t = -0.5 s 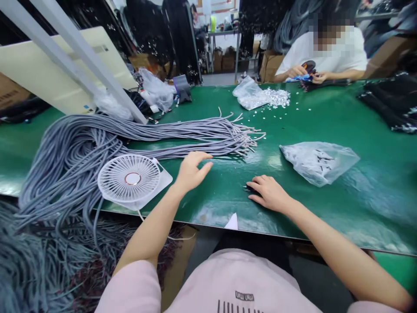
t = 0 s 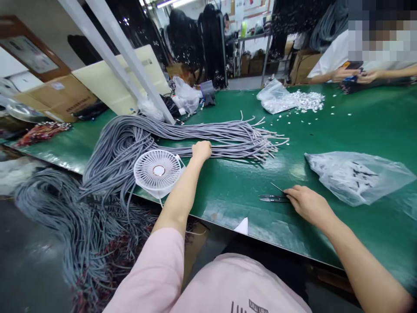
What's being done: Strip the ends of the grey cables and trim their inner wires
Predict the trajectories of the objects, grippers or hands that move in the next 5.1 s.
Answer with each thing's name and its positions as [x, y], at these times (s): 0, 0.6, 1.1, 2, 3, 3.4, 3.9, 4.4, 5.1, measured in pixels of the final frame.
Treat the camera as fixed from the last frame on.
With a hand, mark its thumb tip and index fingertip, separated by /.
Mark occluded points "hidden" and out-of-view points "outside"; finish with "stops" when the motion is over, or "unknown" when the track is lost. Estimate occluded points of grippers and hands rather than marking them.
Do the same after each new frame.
single grey cable: hidden hidden [202, 150] [210, 164] [215, 167] stops
thin metal pick: [279, 189] hidden hidden [280, 155] [270, 166] [269, 168] [265, 172] [272, 172] [270, 168]
left hand: [210, 148]/[212, 148] [208, 152]/[206, 151] [213, 149]/[211, 147] [256, 175]/[250, 177] [257, 164]/[254, 168] [259, 167]/[255, 171] [257, 164]/[253, 171] [258, 169]/[254, 173] [257, 165]/[254, 170]
right hand: [289, 194]/[284, 193] [291, 192]/[280, 190] [296, 198]/[286, 193] [287, 162]/[278, 157] [274, 170]/[267, 166] [271, 171]/[264, 170] [269, 177]/[263, 177] [275, 174]/[273, 176] [272, 173]/[269, 178]

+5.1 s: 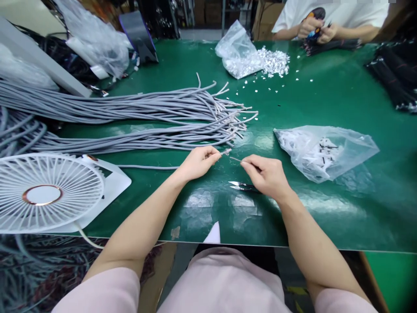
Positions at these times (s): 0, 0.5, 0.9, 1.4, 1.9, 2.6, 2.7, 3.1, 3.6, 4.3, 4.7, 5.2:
thin metal pick: [238, 160] [238, 165] [235, 166] [233, 164] [238, 162] [236, 168] [236, 169] [235, 173] [231, 200] [240, 167] [238, 167] [232, 163]
left hand: [222, 156]/[220, 161] [223, 163]/[224, 166] [222, 166]/[225, 167] [222, 163]/[223, 166] [219, 153]/[217, 161] [222, 164]/[220, 169] [222, 165]/[219, 171] [222, 168]/[220, 174] [221, 160]/[218, 166] [222, 165]/[219, 166] [222, 167]/[219, 168] [221, 160]/[218, 161]
right hand: [242, 168]/[238, 173] [240, 166]/[241, 171] [236, 168]/[236, 174] [232, 168]/[237, 173] [243, 162]/[246, 167] [238, 169]/[242, 171] [238, 170]/[242, 173] [237, 174]/[243, 177] [234, 192]/[242, 195] [243, 168]/[246, 172] [239, 169]/[243, 173] [231, 165]/[236, 171]

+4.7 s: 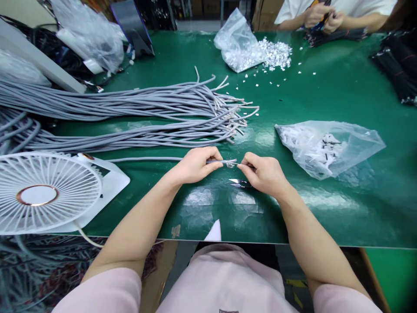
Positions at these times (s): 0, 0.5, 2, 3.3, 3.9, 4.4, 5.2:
single grey cable: [166, 158] [166, 159] [164, 165] [160, 166] [162, 165] [162, 165] [163, 160]
thin metal pick: [239, 164] [233, 160] [236, 159] [238, 164] [236, 167] [234, 185] [237, 164]
left hand: [222, 164]/[219, 165] [221, 157]/[218, 158] [220, 152]/[216, 161] [222, 158]/[218, 167] [223, 162]/[218, 170] [220, 154]/[218, 160] [222, 163]/[218, 164]
right hand: [240, 166]/[244, 170] [232, 162]/[237, 168] [238, 162]/[243, 167] [241, 166]/[246, 170] [237, 169]/[242, 172] [236, 182]/[241, 186] [238, 166]/[243, 170]

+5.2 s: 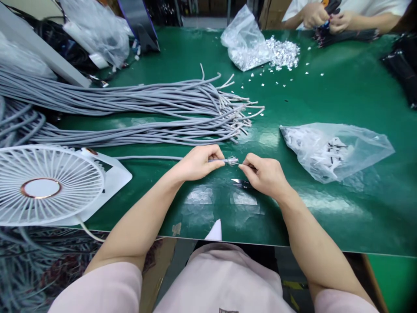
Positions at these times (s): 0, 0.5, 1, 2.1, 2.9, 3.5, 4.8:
single grey cable: [167, 157] [166, 158] [168, 158] [167, 158] [166, 158] [166, 158] [164, 166]
thin metal pick: [240, 164] [239, 164] [238, 163] [239, 164] [237, 162] [236, 161] [231, 165]
left hand: [225, 163]/[221, 164] [226, 163]/[222, 164] [225, 165]/[227, 164] [224, 165]/[226, 156] [225, 163]/[221, 157] [224, 158]/[233, 155] [227, 157]/[225, 153]
right hand: [241, 166]/[246, 170] [240, 166]/[245, 170] [238, 163]/[242, 168] [241, 167]/[246, 171] [234, 164]/[241, 168] [234, 167]/[240, 171] [228, 166]/[226, 167]

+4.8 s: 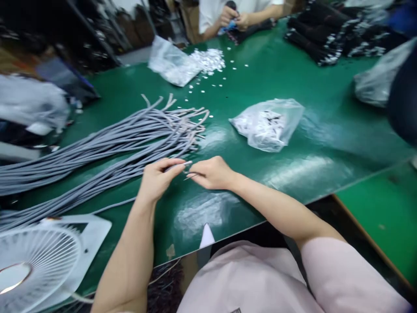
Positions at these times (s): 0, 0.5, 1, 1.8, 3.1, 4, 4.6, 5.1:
thin metal pick: [190, 172] [196, 165] [197, 164] [211, 158] [205, 139] stops
black thread snips: [202, 184] [202, 184] [202, 184] [214, 183] [198, 174] [197, 174] [199, 166] [201, 169]
left hand: [185, 167]/[184, 163] [188, 171]/[185, 171] [184, 176]/[181, 158] [183, 164]/[184, 167] [184, 164]/[185, 170] [181, 161]/[181, 177] [187, 165]/[187, 181] [194, 174]/[193, 186]
right hand: [189, 174]/[191, 175] [189, 167]/[192, 171] [180, 171]/[179, 171] [213, 181]/[214, 174] [193, 171]/[194, 175] [192, 172]/[193, 176] [195, 168]/[191, 167] [198, 172]/[199, 177]

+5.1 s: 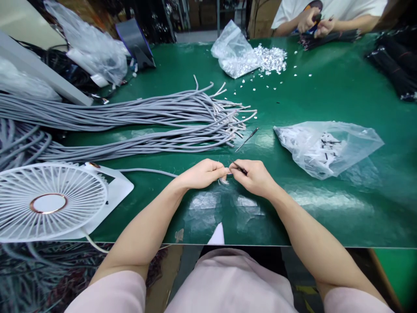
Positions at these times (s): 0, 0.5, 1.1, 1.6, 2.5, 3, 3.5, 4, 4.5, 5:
black thread snips: [241, 170] [245, 160] [235, 169] [237, 164] [226, 174] [223, 182] [224, 185] [236, 172] [285, 170] [373, 149]
left hand: [231, 171]/[223, 182] [228, 170]/[226, 171] [229, 178]/[221, 182] [226, 183]/[222, 183] [223, 179]/[217, 181] [223, 177]/[216, 179] [223, 180]/[217, 182] [227, 181]/[220, 183] [226, 180]/[222, 182] [224, 182]/[224, 181]
right hand: [233, 170]/[231, 175] [230, 164]/[231, 170] [226, 172]/[229, 176] [222, 169]/[228, 174] [225, 179]/[227, 186] [226, 183]/[220, 188] [220, 189]/[220, 195] [221, 178]/[225, 176] [263, 164]/[265, 168] [342, 144]/[342, 136]

